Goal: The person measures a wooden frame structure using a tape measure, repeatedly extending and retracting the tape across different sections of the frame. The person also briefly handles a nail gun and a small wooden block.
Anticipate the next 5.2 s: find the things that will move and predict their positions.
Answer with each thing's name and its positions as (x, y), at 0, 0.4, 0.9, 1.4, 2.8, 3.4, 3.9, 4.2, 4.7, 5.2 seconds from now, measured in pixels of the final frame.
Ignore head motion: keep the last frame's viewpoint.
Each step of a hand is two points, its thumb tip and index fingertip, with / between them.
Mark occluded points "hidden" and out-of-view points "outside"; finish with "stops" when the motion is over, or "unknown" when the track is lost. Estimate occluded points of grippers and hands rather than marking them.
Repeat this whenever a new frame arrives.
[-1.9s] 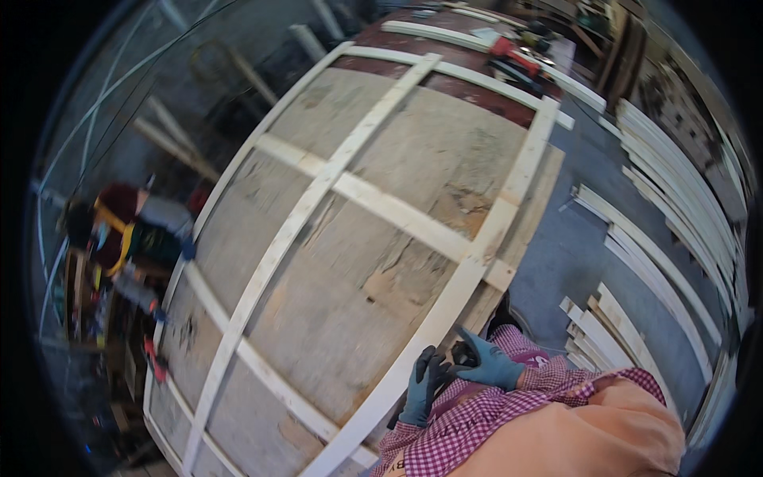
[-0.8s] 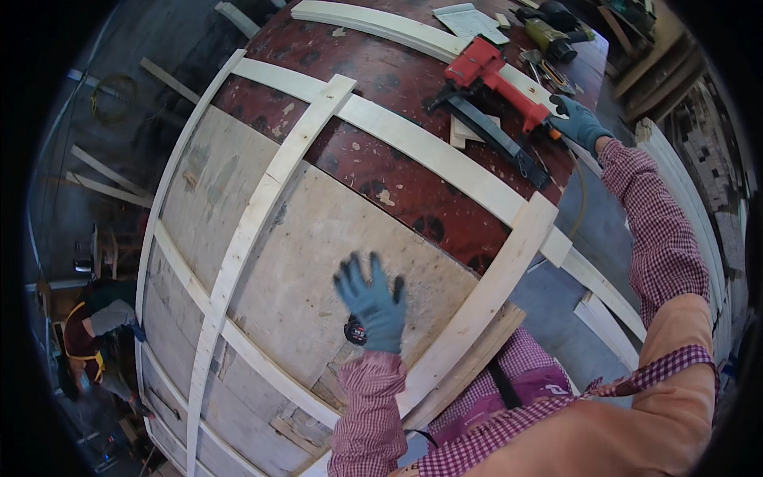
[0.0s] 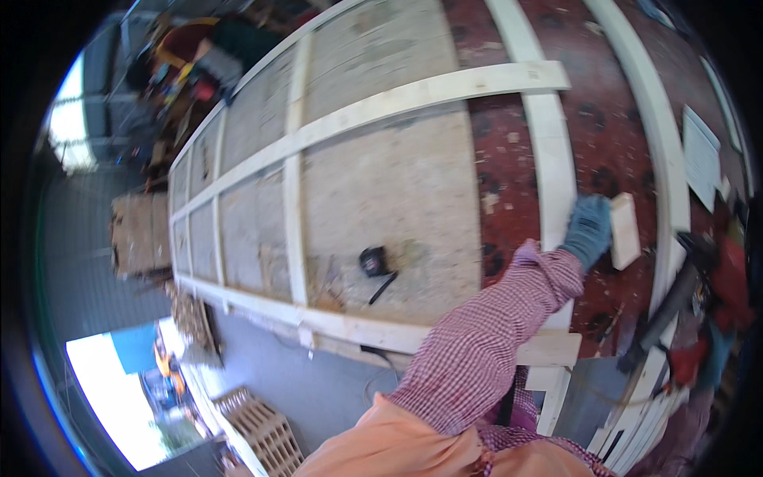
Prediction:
red pneumatic nail gun: (719, 298) (630, 417) (284, 373) (238, 337) (211, 300) (214, 298) (210, 299) (206, 315) (233, 349) (277, 394)
T-shaped wooden block: (624, 230) (417, 304) (263, 389) (236, 329) (246, 310) (251, 310) (250, 308) (245, 309) (216, 303) (244, 277)
left hand: (607, 235)/(602, 205) (402, 330)/(396, 290) (271, 396)/(274, 387) (238, 334)/(247, 329) (240, 314)/(247, 315) (244, 315)/(250, 317) (244, 313)/(251, 315) (244, 313)/(250, 311) (221, 308)/(227, 305) (238, 282)/(246, 280)
right hand: (678, 301)/(690, 288) (585, 388)/(603, 364) (309, 386)/(308, 371) (254, 348)/(255, 334) (218, 317)/(220, 312) (221, 312)/(224, 312) (220, 311)/(224, 312) (221, 332)/(225, 330) (260, 367)/(266, 363) (278, 377)/(289, 376)

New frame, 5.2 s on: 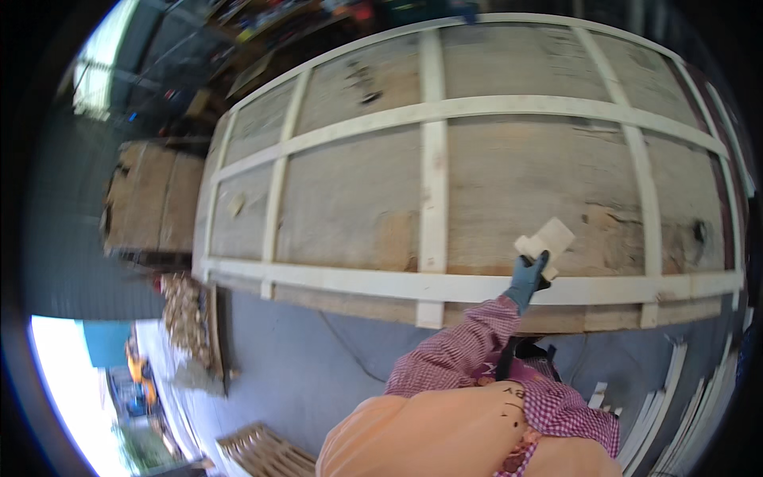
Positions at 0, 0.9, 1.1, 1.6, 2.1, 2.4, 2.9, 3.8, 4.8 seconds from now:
black tape measure with green blade: (701, 230) (701, 230) (701, 230) (701, 230) (680, 225) (731, 236) hidden (708, 354) (638, 261)
red pneumatic nail gun: (630, 394) (651, 434) (693, 408) hidden (745, 233) hidden hidden hidden hidden
T-shaped wooden block: (545, 246) (687, 215) (700, 201) (740, 198) stops
left hand: (541, 252)/(538, 254) (699, 224)/(692, 220) (712, 208)/(706, 207) (726, 237)/(726, 217) (677, 231)/(667, 211) (722, 232)/(718, 227) (741, 276)/(735, 264) (689, 343)/(684, 337) (387, 358)/(401, 348)
right hand: (603, 389)/(610, 383) (646, 442)/(643, 447) (688, 419)/(688, 419) unknown

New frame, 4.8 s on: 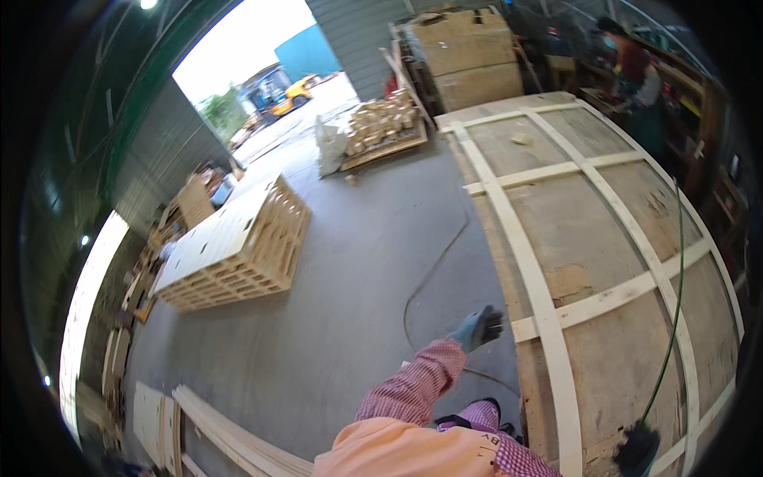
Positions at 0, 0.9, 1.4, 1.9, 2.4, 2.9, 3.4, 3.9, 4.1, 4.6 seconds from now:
black tape measure with green blade: (635, 448) (617, 213) (612, 193) (608, 330) outside hidden hidden hidden hidden hidden
left hand: (487, 304)/(496, 314) (530, 242)/(523, 229) (530, 244)/(525, 233) (525, 240)/(520, 225) (535, 436)/(547, 424) outside outside unknown
right hand: (651, 428)/(636, 420) (624, 195)/(616, 206) (617, 176)/(610, 188) (613, 313)/(606, 318) outside unknown

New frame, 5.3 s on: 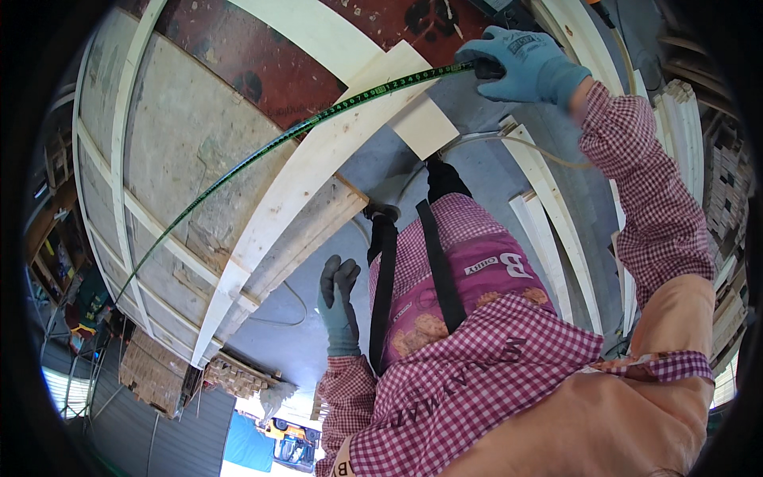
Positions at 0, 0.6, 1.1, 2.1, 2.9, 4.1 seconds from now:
left hand: (338, 274)/(338, 260) (343, 276)/(342, 262) (346, 261)/(330, 243) (384, 156)/(338, 107) (385, 156)/(339, 107) unknown

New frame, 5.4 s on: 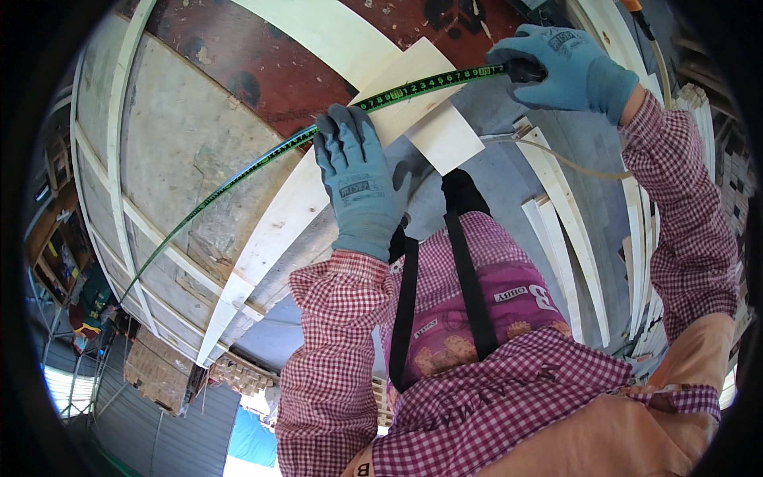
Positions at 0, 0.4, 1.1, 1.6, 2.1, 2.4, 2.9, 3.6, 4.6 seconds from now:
black tape measure with green blade: (525, 70) (528, 67) (394, 369) (297, 389) (292, 402) (281, 408) (247, 405) (218, 383) (204, 365)
left hand: (408, 166)/(356, 108) (373, 216)/(322, 179) (383, 358)/(375, 363) (290, 392)/(291, 380) (282, 402)/(283, 394) (273, 405)/(275, 402) (243, 403)/(245, 401) (214, 380)/(215, 379) (201, 363)/(203, 362)
right hand: (523, 86)/(497, 54) (527, 87)/(506, 51) (388, 372)/(378, 353) (290, 395)/(295, 385) (292, 407)/(292, 395) (270, 415)/(267, 402) (229, 395)/(228, 390) (220, 369)/(220, 366) (223, 372)/(225, 369)

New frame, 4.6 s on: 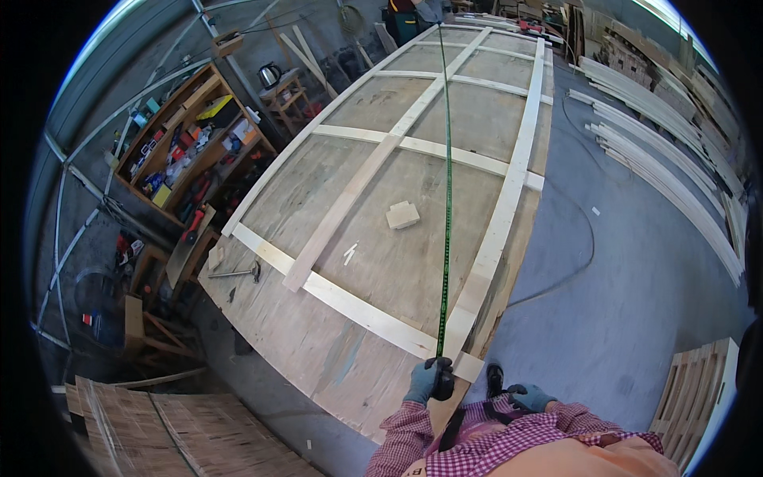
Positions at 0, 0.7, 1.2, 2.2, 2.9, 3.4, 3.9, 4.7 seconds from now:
black tape measure with green blade: (442, 382) (442, 403) (455, 421) (438, 429) (431, 428) stops
left hand: (442, 360)/(446, 362) (437, 379)/(442, 378) (450, 396)/(457, 395) (413, 359)/(424, 329) (417, 358)/(434, 331) (414, 355)/(433, 330) (418, 357)/(434, 329) (418, 358)/(429, 324)
right hand: (510, 396)/(507, 395) (498, 403)/(499, 395) (458, 396)/(457, 388) (449, 400)/(451, 392) stops

